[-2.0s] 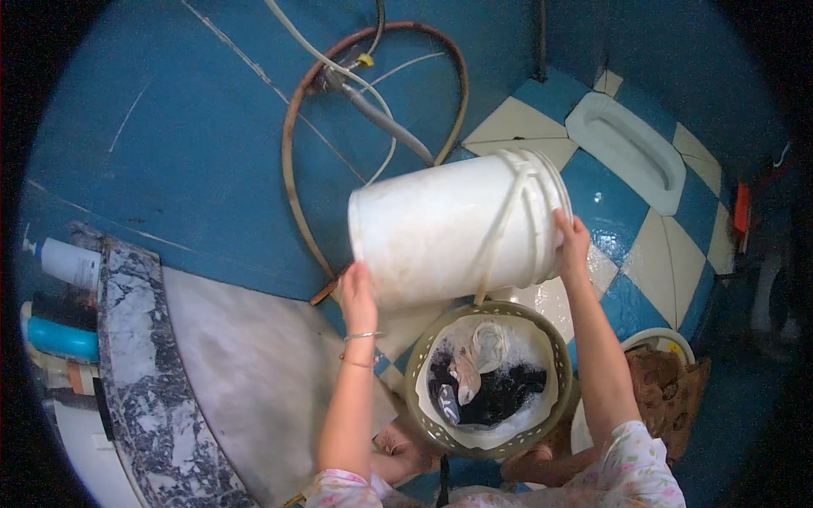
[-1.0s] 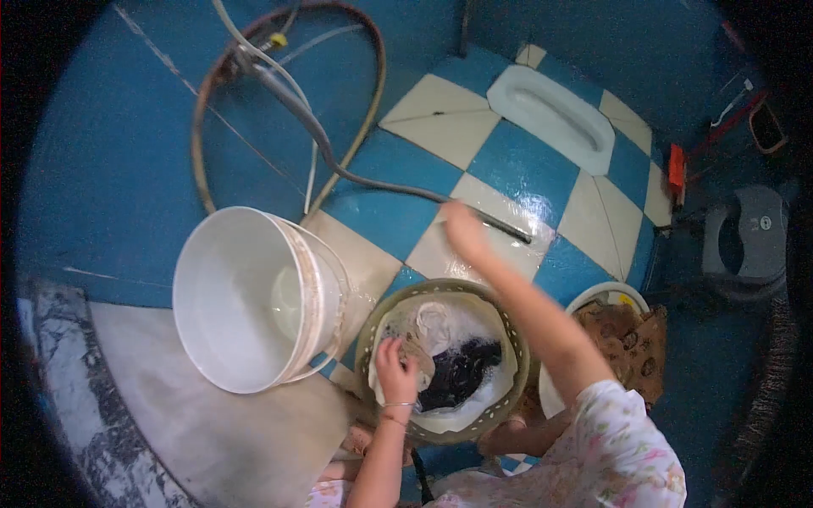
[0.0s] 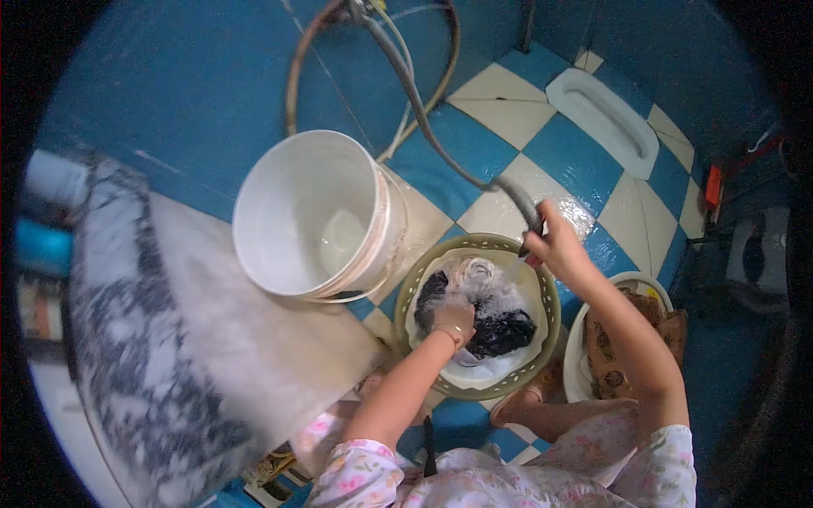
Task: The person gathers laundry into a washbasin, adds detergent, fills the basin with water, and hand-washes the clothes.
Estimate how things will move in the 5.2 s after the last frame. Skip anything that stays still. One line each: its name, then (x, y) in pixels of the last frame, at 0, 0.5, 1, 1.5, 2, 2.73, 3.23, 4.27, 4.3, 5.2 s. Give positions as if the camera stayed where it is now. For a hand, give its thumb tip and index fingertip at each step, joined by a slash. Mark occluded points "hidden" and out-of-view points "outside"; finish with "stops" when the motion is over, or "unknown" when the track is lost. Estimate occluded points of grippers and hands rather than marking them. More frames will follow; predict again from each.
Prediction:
grey corrugated hose: (438, 146) (393, 212) (427, 204) (405, 226) (433, 214) (431, 212) (436, 206) stops
beige garment: (455, 302) (417, 425) (431, 403) (443, 398) (445, 397) (451, 385) (455, 375) (455, 362) stops
left hand: (471, 332)/(466, 305) (440, 337)/(422, 316) (431, 330)/(413, 308) (435, 336)/(424, 316) (446, 345)/(435, 319) (447, 345)/(436, 314) (446, 341)/(436, 322) stops
right hand: (527, 236)/(533, 222) (501, 302)/(512, 286) (473, 313)/(485, 291) (479, 348)/(491, 329) (505, 356)/(519, 337) (526, 340)/(539, 322) (531, 323)/(547, 308) (523, 329)/(538, 312) stops

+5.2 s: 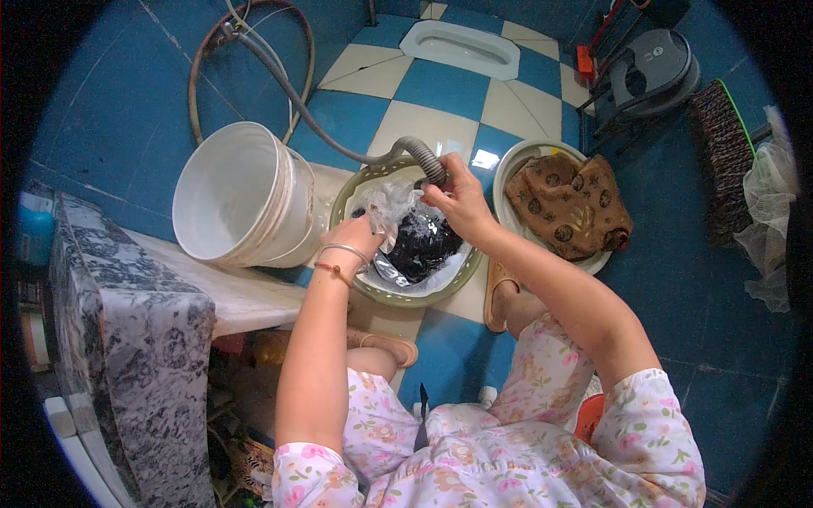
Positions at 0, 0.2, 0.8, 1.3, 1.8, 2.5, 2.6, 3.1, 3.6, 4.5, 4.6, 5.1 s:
grey corrugated hose: (323, 133) (318, 133) (304, 134) (287, 137) (296, 123) (306, 158) (279, 161) (315, 137) (327, 123) stops
white garment: (398, 197) (398, 197) (398, 197) (398, 197) (398, 197) (398, 197) (398, 197) (398, 197) (398, 197) (406, 184) (402, 173) (405, 172)
beige garment: (382, 225) (386, 231) hidden hidden hidden hidden hidden (372, 209) (376, 216) (363, 204) (365, 196) (365, 191)
left hand: (382, 234)/(369, 227) (379, 202)/(373, 210) (370, 174)/(373, 182) (374, 199)/(354, 197) (407, 196)/(389, 202) (354, 195)/(354, 206) (324, 200)/(325, 204) (366, 178)/(343, 154) (389, 239)/(380, 221) (349, 201)/(351, 200) (341, 198)/(350, 191) (395, 220)/(382, 200)
right hand: (429, 187)/(435, 170) (417, 199)/(424, 177) (394, 245)/(397, 212) (244, 46)/(226, 39) (264, 32)/(242, 22) (233, 70)/(242, 49) (260, 138)/(313, 127) (354, 108)/(364, 100) (411, 171)/(407, 165) (408, 193)/(409, 188) (400, 182)/(401, 180) (420, 131)/(404, 142)

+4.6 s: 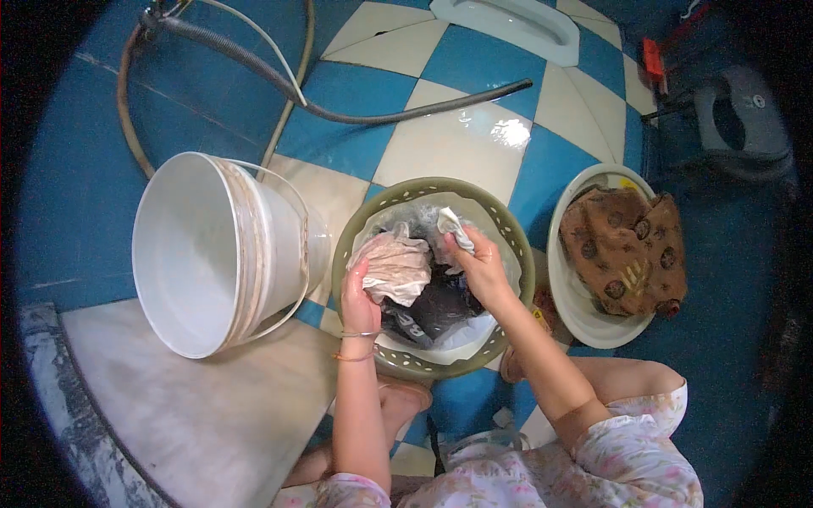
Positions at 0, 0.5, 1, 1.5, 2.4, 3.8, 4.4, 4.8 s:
white garment: (450, 227) (459, 246) (432, 265) (437, 257) (444, 293) (447, 278) (449, 280) (443, 302)
beige garment: (396, 265) (396, 257) hidden hidden (446, 244) stops
left hand: (362, 261)/(375, 243) (435, 297)/(418, 259) (368, 266)/(365, 260) (420, 290)/(409, 270) (425, 284)/(437, 275) (417, 274)/(401, 262) (430, 289)/(440, 280) (448, 324)/(425, 272)
right hand: (447, 244)/(447, 235) (499, 211)/(466, 211) (498, 220)/(507, 209) (473, 260)/(473, 258) (454, 265)/(463, 255) (474, 246)/(473, 256) (474, 258)/(457, 250) (478, 332)/(462, 285)

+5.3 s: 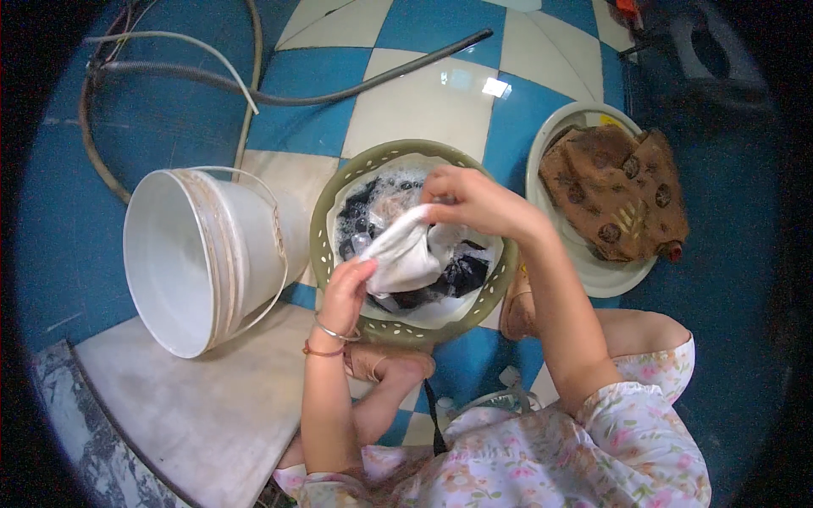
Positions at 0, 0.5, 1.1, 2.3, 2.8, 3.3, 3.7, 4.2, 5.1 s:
white garment: (404, 254) (390, 261) (394, 264) (414, 256) (502, 231) hidden hidden hidden hidden
left hand: (368, 266)/(385, 253) (362, 259)/(377, 235) (356, 269)/(359, 239) (414, 279)/(406, 258) (526, 267)/(527, 236) outside unknown
right hand: (429, 218)/(429, 207) (421, 245)/(413, 259) (434, 236)/(414, 235) (426, 257)/(424, 247) (545, 124)/(543, 96) unknown

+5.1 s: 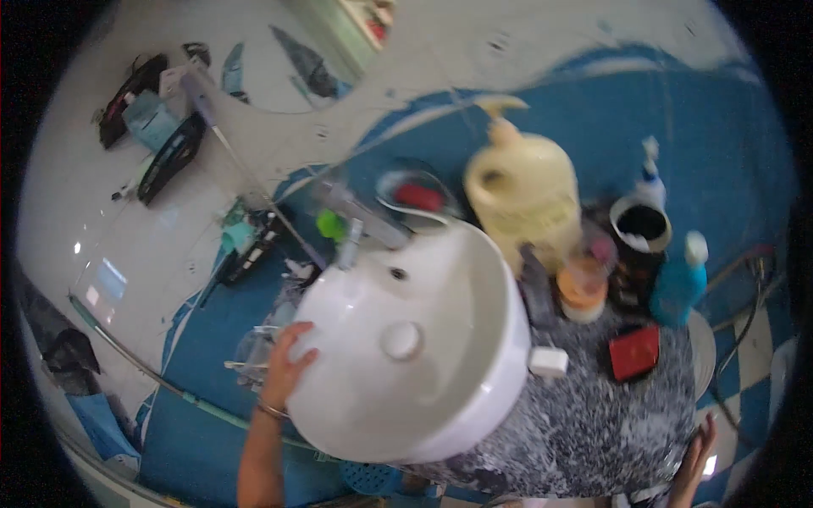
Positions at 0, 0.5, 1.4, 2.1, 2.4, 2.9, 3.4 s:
left hand: (316, 353)/(310, 329) (289, 324)/(288, 308) (255, 395)/(257, 391) (307, 371)/(304, 374) (306, 369)/(300, 372) (308, 365)/(305, 373) (287, 315)/(280, 294)
right hand: (700, 437)/(710, 416) (710, 429)/(731, 414) (735, 377)/(738, 395) (523, 401)/(553, 398) (518, 406)/(541, 405) (690, 292)/(711, 270) unknown

